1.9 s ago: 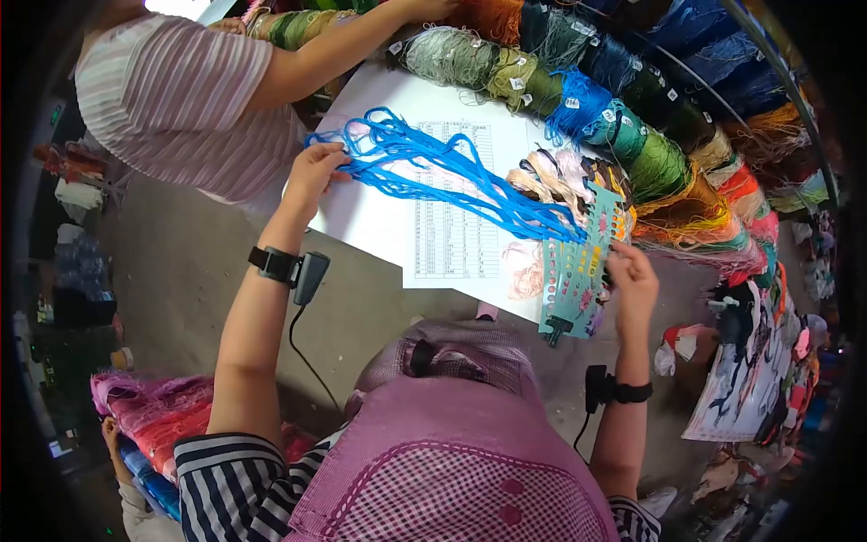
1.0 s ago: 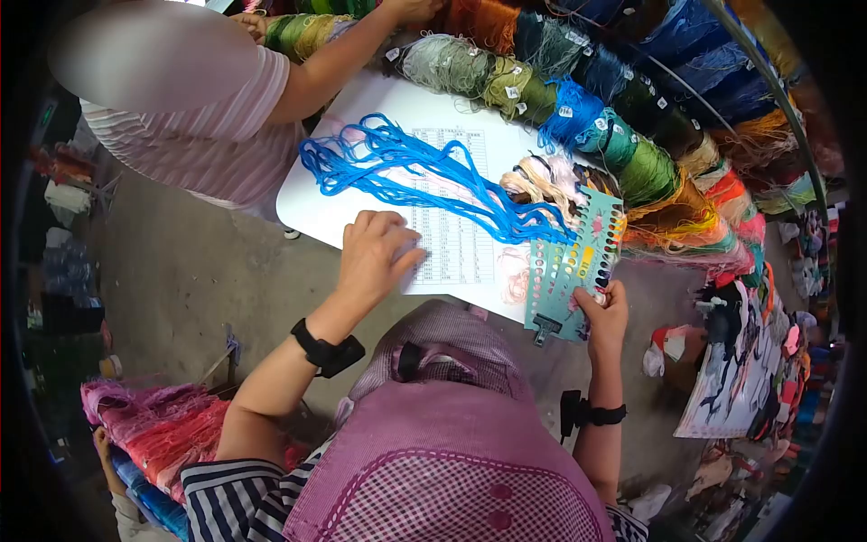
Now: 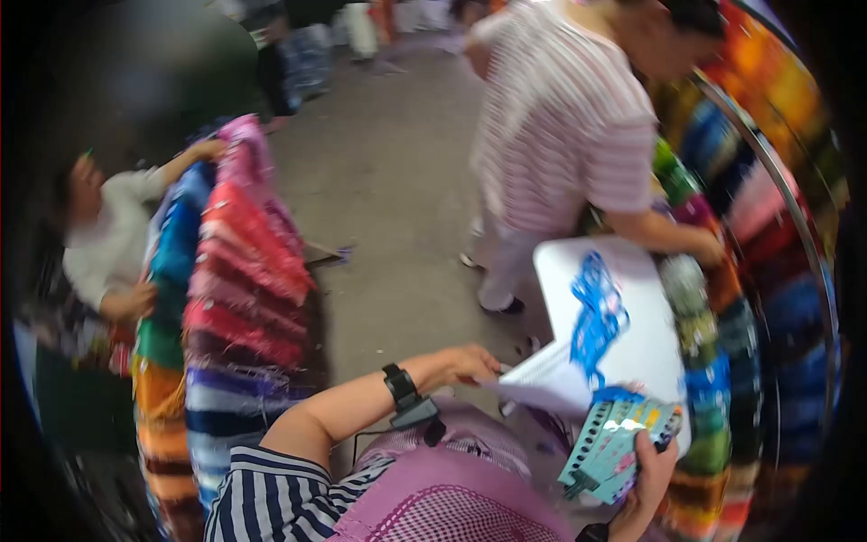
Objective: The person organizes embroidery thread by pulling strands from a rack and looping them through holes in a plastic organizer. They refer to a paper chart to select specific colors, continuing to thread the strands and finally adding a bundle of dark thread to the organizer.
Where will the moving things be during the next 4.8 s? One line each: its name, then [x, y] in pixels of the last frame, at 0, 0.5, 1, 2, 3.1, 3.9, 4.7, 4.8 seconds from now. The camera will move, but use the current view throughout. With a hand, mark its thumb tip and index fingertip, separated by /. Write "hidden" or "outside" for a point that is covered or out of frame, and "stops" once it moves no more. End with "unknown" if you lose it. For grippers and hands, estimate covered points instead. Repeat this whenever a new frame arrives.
teal plastic thread organizer with looped threads: [614, 436] [413, 286] [332, 159] [138, 193] [162, 259] [186, 301] [183, 296] [184, 292]
printed paper color chart: [545, 379] [374, 371] [274, 258] [145, 339] [149, 345] [163, 345] stops
left hand: [495, 383]/[498, 373] [324, 403]/[347, 396] [242, 290]/[242, 287] [167, 359]/[161, 361] [153, 359]/[150, 359] [163, 355]/[167, 369] [162, 360]/[149, 374] [163, 363]/[150, 382]
right hand: [642, 435]/[655, 416] [438, 270]/[452, 246] [341, 124]/[352, 120] [136, 159]/[126, 164] [168, 231]/[157, 234] [183, 282]/[179, 283] stops

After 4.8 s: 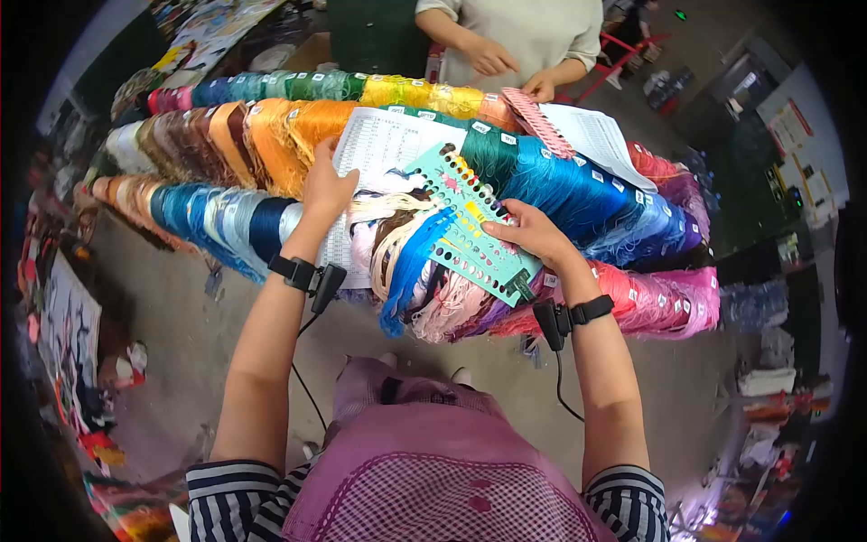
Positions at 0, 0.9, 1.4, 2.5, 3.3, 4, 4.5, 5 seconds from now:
teal plastic thread organizer with looped threads: [458, 233] [490, 243] [586, 242] [598, 246] stops
bundle of dark olive thread strands: hidden hidden hidden hidden [712, 260] [711, 262] [724, 318] [711, 263]
left hand: [356, 169]/[331, 139] [429, 263]/[424, 238] [601, 275]/[601, 268] [702, 248]/[704, 239] [710, 258]/[709, 252] [701, 256]/[701, 254] stops
right hand: [485, 228]/[490, 218] [558, 256]/[567, 219] [732, 285]/[729, 283] [716, 265]/[716, 263] [714, 268]/[712, 266] [719, 270]/[715, 272] [731, 295]/[727, 294] [710, 267]/[710, 260]

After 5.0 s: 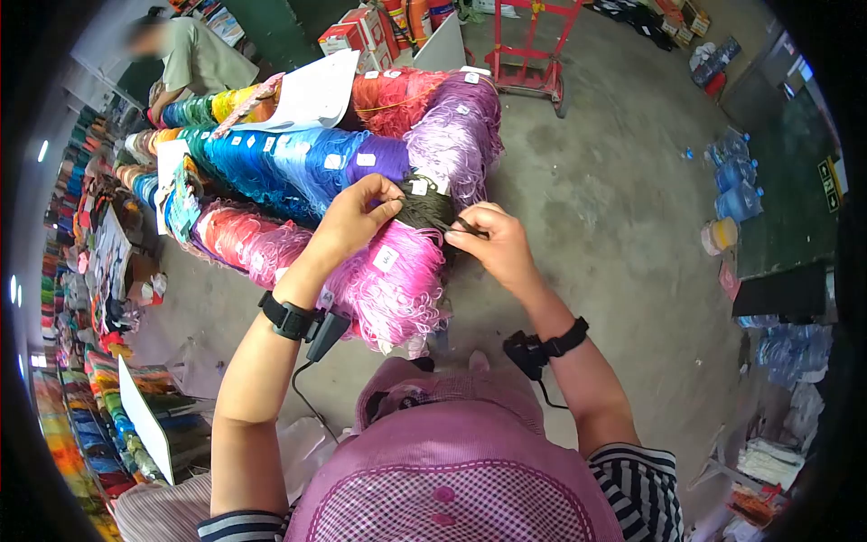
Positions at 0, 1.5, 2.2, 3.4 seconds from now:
bundle of dark olive thread strands: [467, 228] [669, 330] [494, 225] [733, 370]
right hand: [453, 235]/[457, 222] [612, 290]/[606, 288] [473, 236]/[475, 237] [783, 375]/[782, 381]

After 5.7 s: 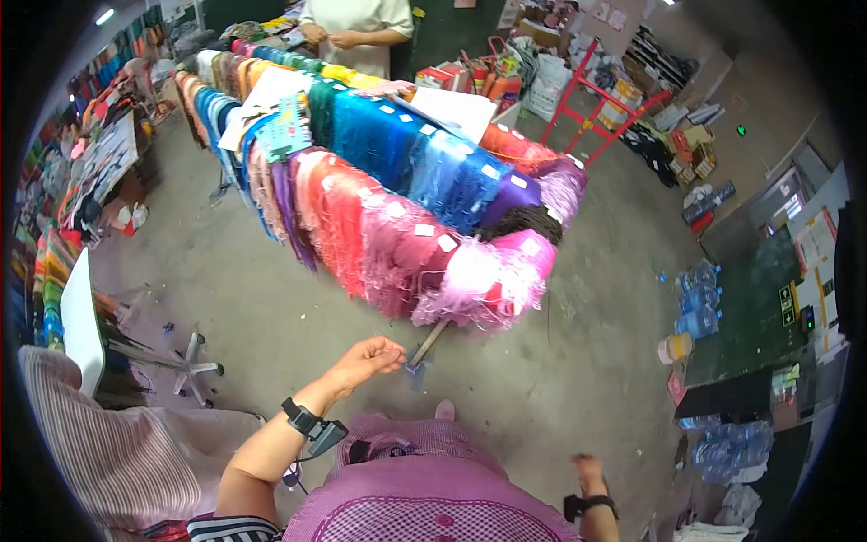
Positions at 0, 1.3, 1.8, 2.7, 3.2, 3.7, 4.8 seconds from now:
bundle of dark olive thread strands: hidden [150, 220] [135, 147] [188, 154] [131, 152] [189, 130] [185, 140]
left hand: [396, 351]/[403, 355] [98, 187]/[106, 176] [131, 129]/[141, 129] [127, 142]/[130, 139] [119, 187]/[118, 188] [193, 117]/[198, 120] [185, 123]/[195, 123]
right hand: [573, 461]/[575, 461] [242, 214]/[244, 214] [202, 180]/[205, 182] [267, 140]/[268, 147] [450, 118]/[455, 126] [203, 94]/[208, 95] [198, 131]/[199, 133]

